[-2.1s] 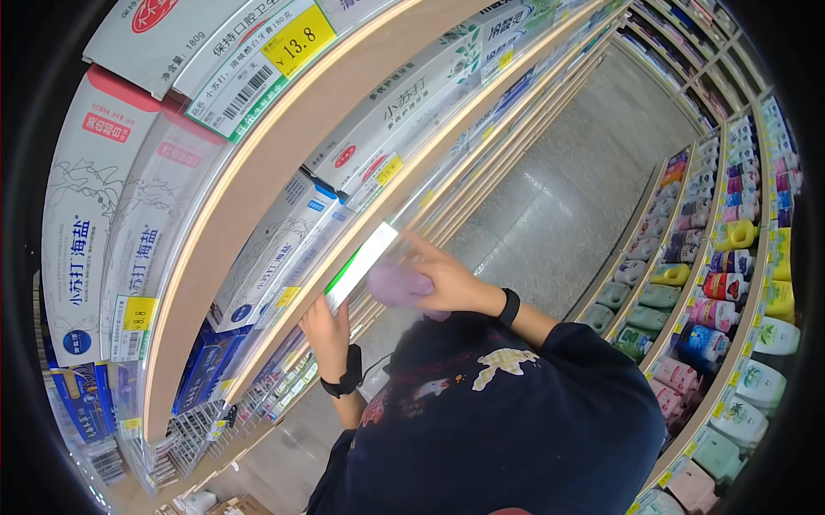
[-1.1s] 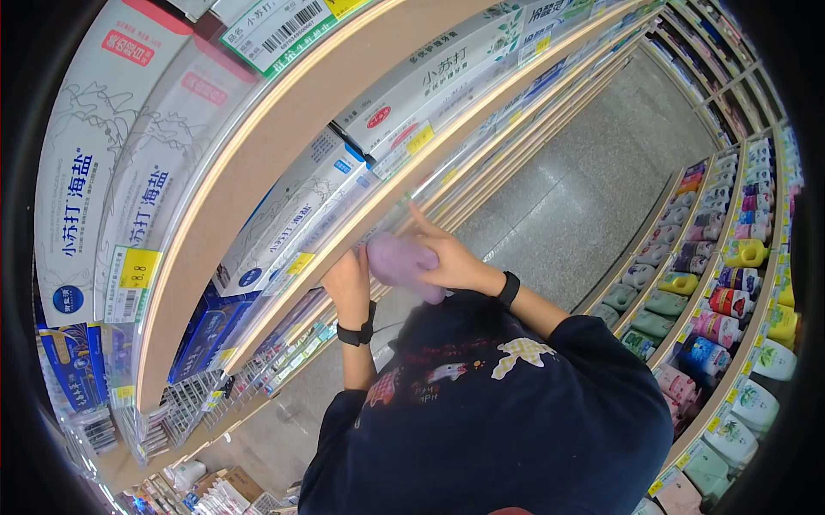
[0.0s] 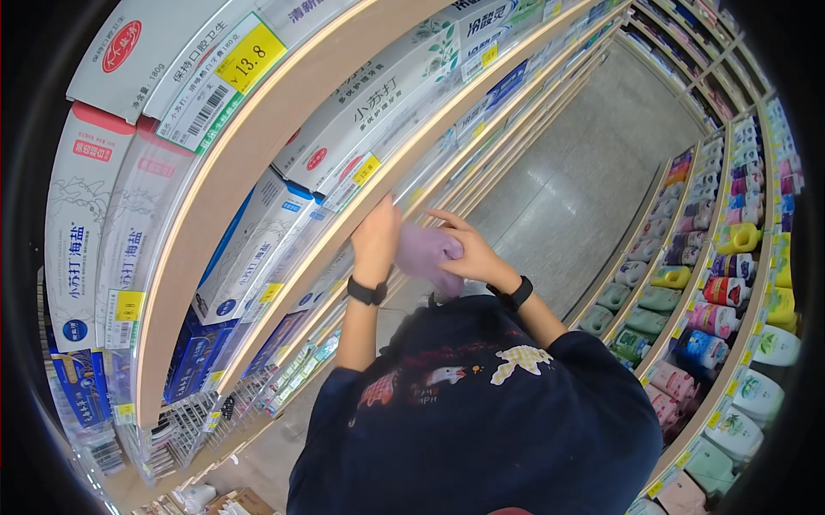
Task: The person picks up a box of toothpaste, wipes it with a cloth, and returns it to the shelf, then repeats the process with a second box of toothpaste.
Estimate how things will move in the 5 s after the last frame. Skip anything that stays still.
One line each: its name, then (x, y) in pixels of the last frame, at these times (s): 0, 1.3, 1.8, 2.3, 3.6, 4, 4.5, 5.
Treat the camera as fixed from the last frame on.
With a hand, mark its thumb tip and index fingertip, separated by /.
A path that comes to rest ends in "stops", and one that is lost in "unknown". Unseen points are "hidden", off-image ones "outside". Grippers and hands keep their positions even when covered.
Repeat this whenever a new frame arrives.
white toothpaste box with blue leaves: hidden (445, 255) (277, 431) outside (199, 474) (191, 484) (208, 508) (207, 509)
purple cloth: (429, 255) (471, 286) (345, 423) (298, 501) (224, 495) (226, 509) outside outside
left hand: (398, 206)/(383, 187) (447, 276)/(419, 249) (307, 448)/(269, 432) outside outside outside outside outside
right hand: (443, 258)/(431, 236) (465, 250)/(461, 235) (324, 416)/(313, 404) (302, 505)/(285, 497) (226, 487)/(213, 479) (218, 497)/(205, 487) outside/(229, 511) outside

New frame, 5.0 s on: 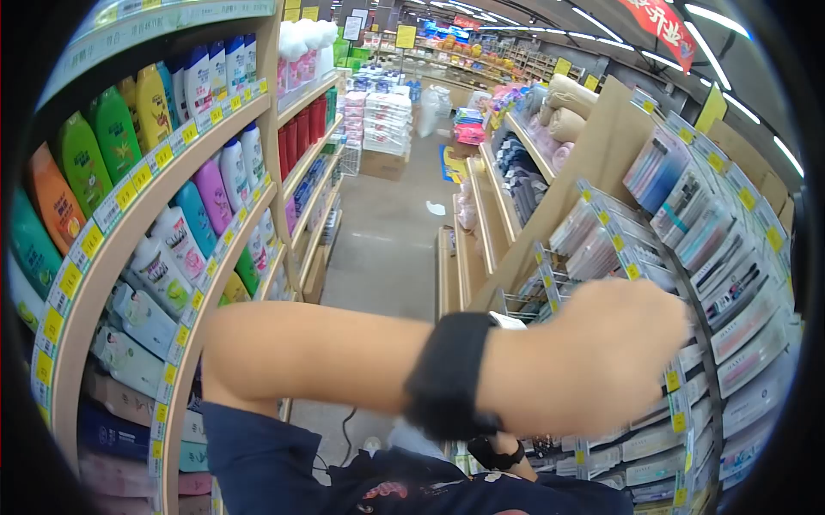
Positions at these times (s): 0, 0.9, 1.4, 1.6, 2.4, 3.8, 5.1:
white toothpaste box with blue leaves: (528, 328) (495, 246) (459, 207) (451, 183) (401, 137) (430, 97) (384, 81)
purple cloth: (477, 342) (479, 261) (445, 216) (440, 192) (413, 142) (438, 95) (385, 85)
left hand: (634, 382)/(621, 366) (442, 334)/(446, 329) (442, 277)/(443, 290) (431, 242)/(430, 254) (408, 151)/(398, 151) (421, 101)/(420, 101) (383, 77)/(385, 81)
right hand: (457, 412)/(466, 395) (491, 256)/(499, 252) (456, 214)/(462, 211) (449, 189)/(455, 187) (411, 145)/(416, 142) (441, 96)/(437, 98) (390, 83)/(384, 86)

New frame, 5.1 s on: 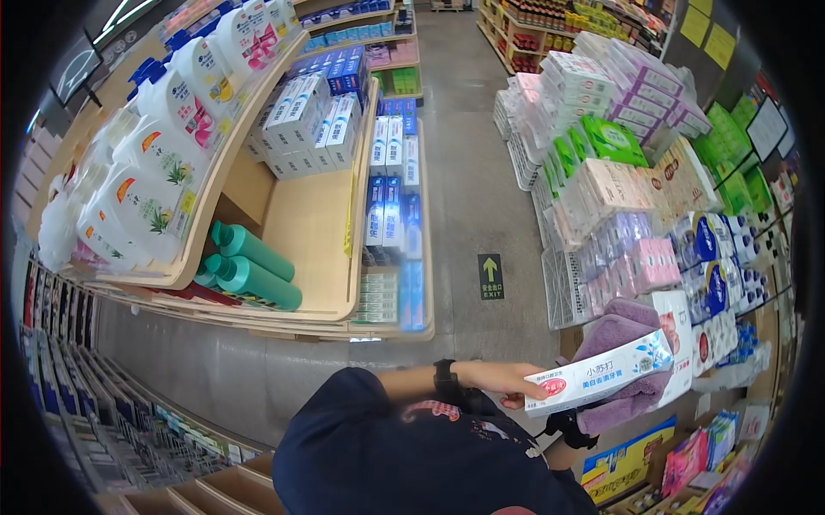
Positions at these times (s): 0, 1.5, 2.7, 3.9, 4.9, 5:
white toothpaste box with blue leaves: (601, 373) (581, 200) (542, 97) (552, 66) (504, 34) (505, 32)
purple cloth: (624, 363) (592, 184) (542, 86) (555, 60) (495, 30) (495, 27)
left hand: (546, 392)/(553, 396) (347, 208)/(336, 199) (349, 185)/(345, 186) (524, 10)/(534, 12) outside outside
right hand: (632, 380)/(624, 361) (616, 181)/(598, 175) (554, 79)/(538, 82) (566, 54)/(558, 57) (490, 18)/(482, 30) (488, 14)/(479, 27)

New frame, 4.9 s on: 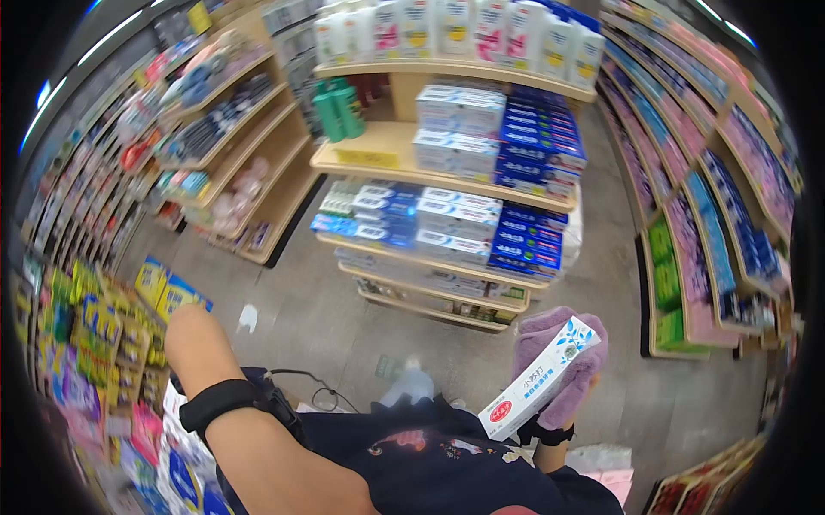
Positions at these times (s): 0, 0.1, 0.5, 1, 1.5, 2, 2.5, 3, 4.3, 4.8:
white toothpaste box with blue leaves: (539, 379) (531, 373) (521, 356) (526, 356) (521, 352) (511, 346) (503, 340) (476, 273) hidden (427, 72)
purple cloth: (558, 364) (550, 355) (537, 332) (533, 334) (520, 329) (512, 323) (505, 317) (485, 255) hidden (437, 69)
right hand: (592, 361)/(569, 338) (590, 349)/(561, 322) (574, 315)/(527, 303) (555, 308)/(510, 308) (553, 307)/(519, 309) unknown

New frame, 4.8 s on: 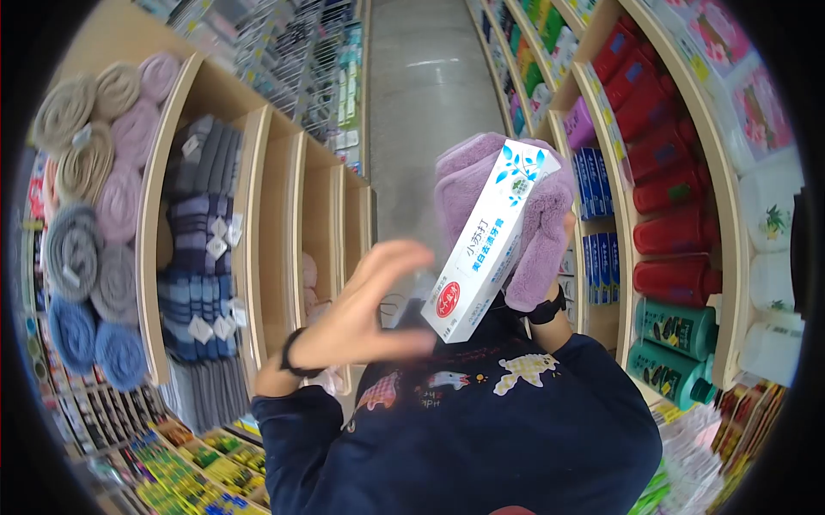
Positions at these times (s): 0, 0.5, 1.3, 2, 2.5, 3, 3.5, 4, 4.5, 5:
white toothpaste box with blue leaves: (487, 241) (456, 106) (375, 5) outside outside outside outside outside outside outside
purple cloth: (509, 219) (480, 102) (382, 14) outside outside outside outside outside outside outside
left hand: (413, 354)/(426, 281) (420, 170)/(420, 118) (332, 20)/(334, 3) outside outside outside outside outside outside outside
right hand: (540, 203)/(528, 202) (502, 88)/(484, 86) (382, 11)/(378, 14) outside outside outside outside outside outside outside

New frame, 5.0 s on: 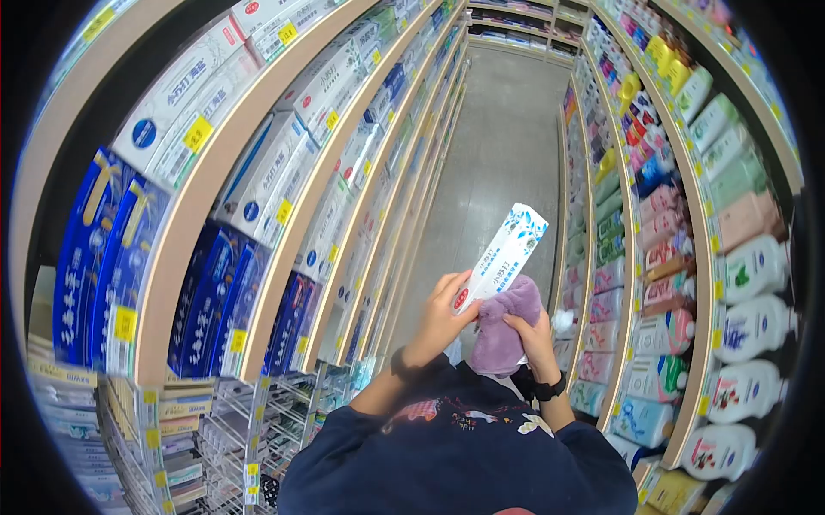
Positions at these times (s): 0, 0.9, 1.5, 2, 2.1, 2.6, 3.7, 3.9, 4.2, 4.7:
white toothpaste box with blue leaves: (499, 261) (378, 118) (366, 115) (366, 114) (366, 115) (366, 120) hidden hidden hidden hidden
purple cloth: (504, 326) (405, 139) (393, 117) (393, 118) (392, 120) (396, 122) (387, 135) (386, 134) (389, 130) (403, 114)
left hand: (480, 298)/(468, 268) (368, 151)/(360, 130) (361, 153)/(351, 136) (361, 148)/(352, 134) (360, 149)/(350, 135) (361, 156)/(347, 142) (354, 156)/(347, 147) (351, 160)/(347, 145) (355, 155)/(345, 147) (377, 120)/(363, 108)
right hand: (507, 312)/(513, 289) (404, 121)/(397, 128) (389, 107)/(377, 115) (389, 108)/(377, 116) (389, 110)/(377, 117) (392, 111)/(380, 119) (382, 125)/(370, 130) (381, 124)/(369, 129) (383, 120)/(373, 124) (400, 103)/(391, 108)

